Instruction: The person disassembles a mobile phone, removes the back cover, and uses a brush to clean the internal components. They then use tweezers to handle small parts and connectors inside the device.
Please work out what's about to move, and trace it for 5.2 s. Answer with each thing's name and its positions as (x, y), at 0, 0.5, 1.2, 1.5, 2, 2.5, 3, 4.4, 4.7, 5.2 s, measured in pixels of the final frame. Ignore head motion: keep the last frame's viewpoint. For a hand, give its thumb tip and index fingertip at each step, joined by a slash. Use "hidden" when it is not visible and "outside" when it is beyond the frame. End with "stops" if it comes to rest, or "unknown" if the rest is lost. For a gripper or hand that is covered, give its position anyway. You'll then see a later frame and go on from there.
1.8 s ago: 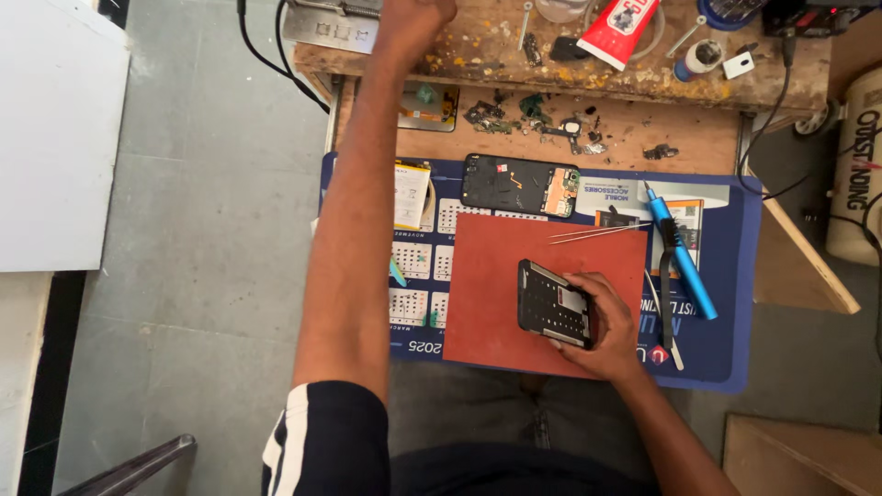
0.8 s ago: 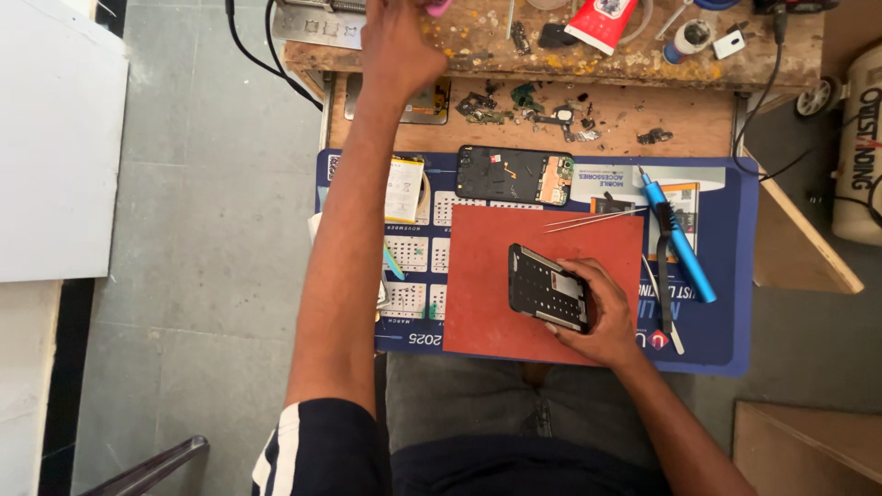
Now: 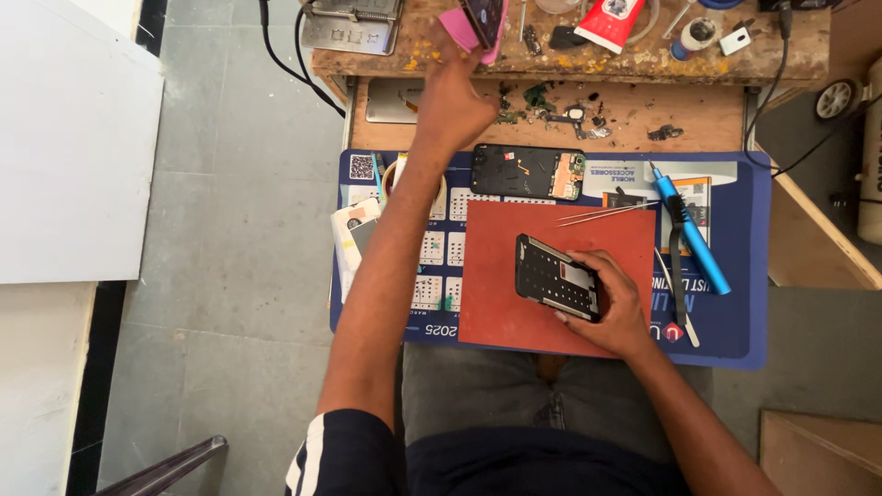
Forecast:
black and silver phone frame: (557, 278) (547, 271) (540, 260) (553, 256) (521, 241) (538, 267) (535, 267) (539, 267) stops
black cleaning brush: (675, 256) (675, 256) (675, 256) (675, 256) (675, 256) (677, 228) (555, 262) (529, 250) (522, 243) (615, 293)
pink stand with smartphone: (477, 28) (467, 16) outside outside outside outside hidden hidden hidden hidden
left hand: (493, 85)/outside (512, 86)/(444, 8) (482, 111)/(439, 11) (511, 168)/(491, 105) (532, 231)/(511, 174) (549, 257)/(533, 197) (547, 255)/(533, 194) (549, 263)/(538, 205) (549, 265)/(541, 206) (557, 250)/(537, 189)
right hand: (558, 312)/(570, 255) (548, 302)/(558, 244) (542, 292)/(552, 233) (549, 289)/(563, 229) (538, 294)/(568, 221) (675, 242)/(692, 240) (566, 284)/(544, 260) (567, 264)/(544, 249) (573, 257)/(533, 229) (648, 316)/(618, 284)

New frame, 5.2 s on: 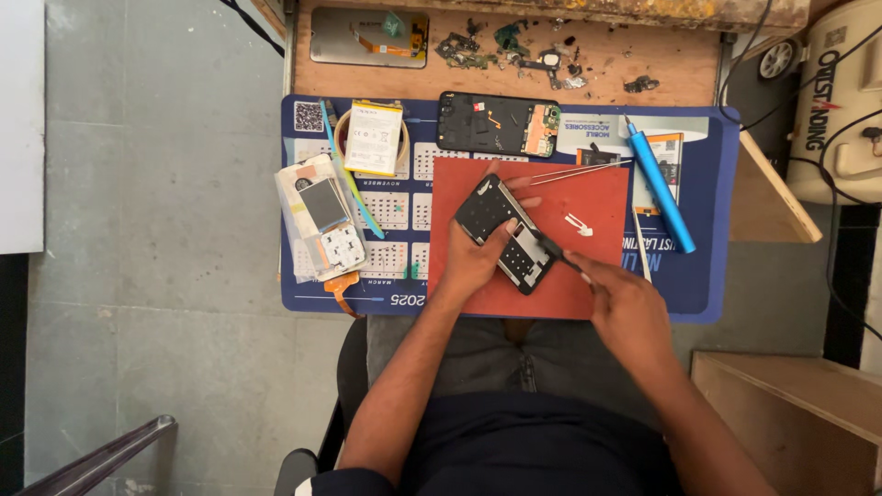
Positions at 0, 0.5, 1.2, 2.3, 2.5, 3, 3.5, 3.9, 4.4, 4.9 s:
black cleaning brush: (568, 260) (537, 223) (570, 270) (571, 273) (552, 295) (559, 281) (553, 296) (568, 263) (536, 299) (517, 281)
left hand: (515, 219)/(496, 159) (512, 223)/(494, 159) (516, 221)/(497, 163) (515, 224)/(500, 166) (514, 222)/(499, 165) (514, 223)/(499, 165) (518, 222)/(509, 172) (516, 223)/(511, 175) (506, 212)/(516, 173) (421, 203)/(510, 173)
right hand: (596, 278)/(571, 249) (566, 258)/(543, 215) (591, 305)/(576, 269) (588, 299)/(579, 269) (568, 310)/(552, 282) (578, 303)/(563, 270) (572, 317)/(552, 289) (589, 295)/(569, 262) (564, 321)/(539, 288) (553, 308)/(526, 276)

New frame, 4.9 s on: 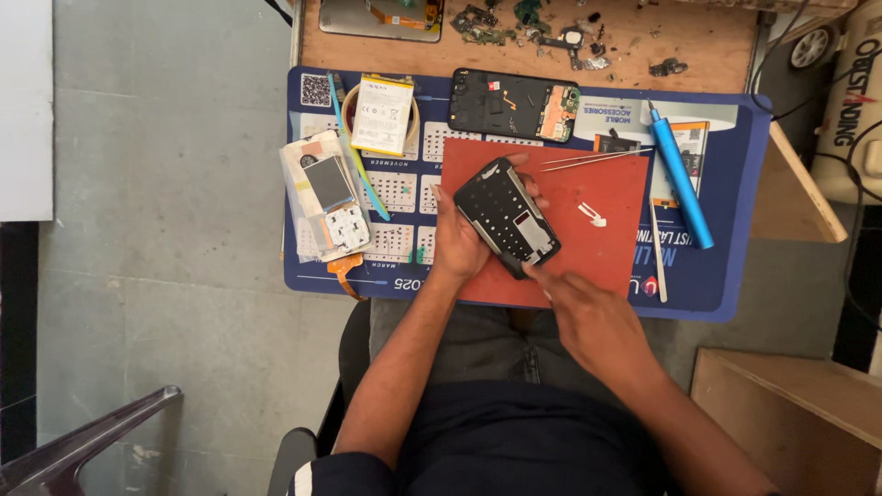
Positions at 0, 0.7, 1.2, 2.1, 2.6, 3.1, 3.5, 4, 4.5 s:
black and silver phone frame: (507, 218) (510, 218) (510, 218) (490, 218) (488, 221) (489, 222) (488, 222) (494, 221) (498, 222)
black cleaning brush: (521, 270) (547, 294) (513, 316) (559, 315) (576, 301) (574, 294) (594, 261) (548, 254) (542, 296)
left hand: (428, 186)/(520, 160) (443, 176)/(521, 163) (444, 179)/(523, 162) (417, 174)/(480, 154) (412, 176)/(477, 155) (409, 175)/(482, 156) (406, 176)/(483, 155) (434, 197)/(499, 156) (441, 213)/(503, 159)
right hand: (556, 299)/(531, 266) (585, 343)/(557, 289) (543, 346)/(519, 317) (556, 330)/(548, 300) (570, 309)/(569, 277) (541, 302)/(549, 303) (600, 275)/(594, 258) (564, 280)/(555, 242) (558, 317)/(542, 284)

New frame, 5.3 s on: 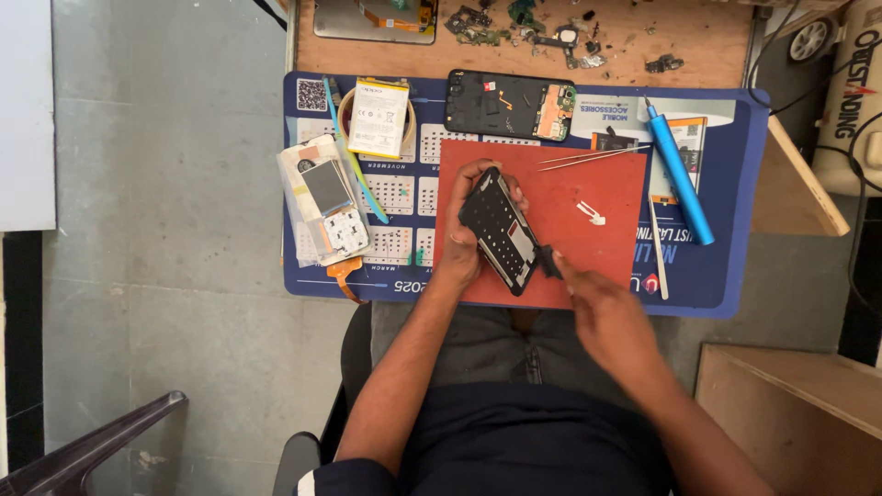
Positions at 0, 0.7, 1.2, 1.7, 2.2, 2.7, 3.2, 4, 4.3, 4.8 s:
black and silver phone frame: (499, 230) (502, 222) (488, 181) (500, 199) (506, 223) (507, 225) (493, 257) (504, 220) stops
black cleaning brush: (551, 266) (625, 186) (629, 209) (629, 209) (629, 209) (629, 209) (629, 209) (629, 209) (621, 202) (642, 187)
left hand: (457, 246)/(495, 168) (459, 205)/(500, 163) (448, 182)/(492, 139) (428, 187)/(483, 141) outside outside (339, 261)/(382, 233) (442, 189)/(499, 157) (507, 201)/(501, 153) (514, 205)/(502, 149)
right hand: (576, 295)/(558, 255) (618, 236)/(607, 211) (466, 327)/(444, 263) (439, 456)/(456, 388) (391, 440)/(390, 448) (348, 403)/(303, 349) (390, 363)/(372, 255) (584, 234)/(583, 208) (624, 247)/(636, 216) (676, 228)/(673, 223)

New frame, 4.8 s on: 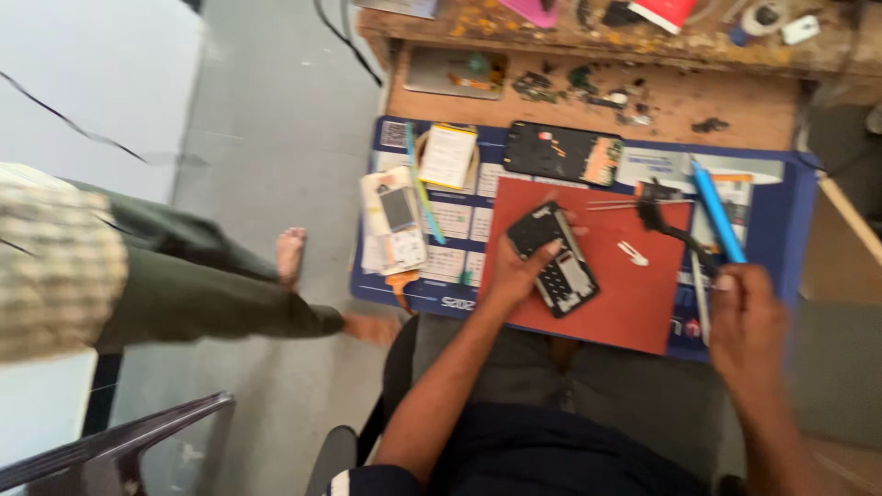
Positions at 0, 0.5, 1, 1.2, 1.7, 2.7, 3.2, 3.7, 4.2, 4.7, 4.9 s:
black cleaning brush: (682, 237) (555, 254) (575, 241) (581, 240) (568, 235) (763, 32) (517, 173) outside outside (579, 98) (587, 139)
left hand: (558, 244)/(551, 195) (561, 245)/(554, 192) (561, 246)/(555, 192) (561, 249)/(556, 193) (563, 238)/(560, 204) (567, 225)/(561, 178) (567, 232)/(562, 181) (567, 226)/(563, 203) (569, 223)/(563, 184) (568, 229)/(556, 172) (564, 232)/(554, 178)
right hand: (721, 282)/(718, 278) (606, 272)/(601, 257) (619, 259)/(612, 246) (632, 255)/(618, 245) (633, 244)/(617, 229) (627, 201)/(627, 169) (561, 170)/(570, 137) (474, 76)/outside (502, 9)/outside (671, 2)/outside (628, 182)/(594, 112)

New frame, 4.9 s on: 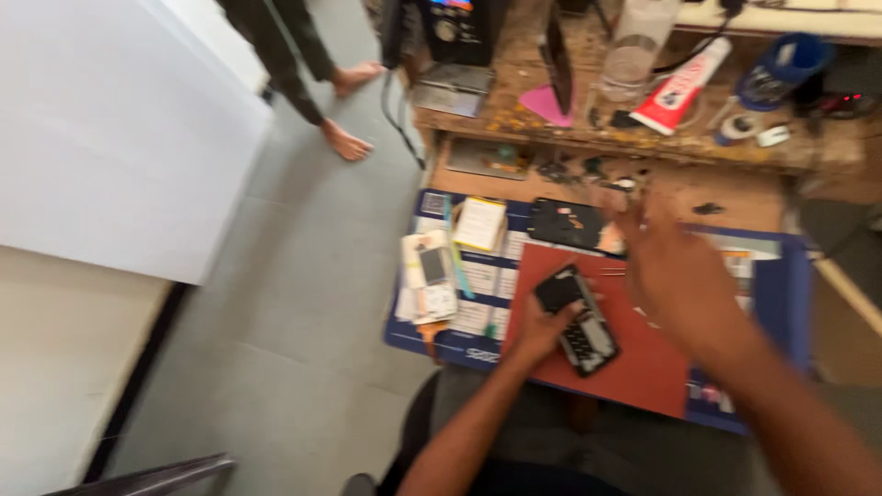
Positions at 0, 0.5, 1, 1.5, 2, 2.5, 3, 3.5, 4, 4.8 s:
black and silver phone frame: (577, 320) (576, 321) (575, 319) (576, 320) (577, 319) (576, 311) (565, 304) (575, 312) (574, 309) (555, 291)
black cleaning brush: (603, 208) (615, 268) stops
left hand: (586, 297)/(576, 250) (582, 304)/(580, 263) (584, 303)/(580, 261) (585, 303)/(580, 262) (585, 302)/(581, 261) (593, 287)/(592, 242) (584, 280)/(582, 233) (588, 288)/(589, 240) (589, 285)/(589, 236) (576, 273)/(575, 228)
right hand: (643, 251)/(611, 192) (607, 155)/(617, 106) (569, 56)/outside (578, 86)/outside (552, 65)/outside (539, 79)/(588, 5) (533, 86)/outside (530, 92)/outside (536, 91)/outside (532, 78)/outside

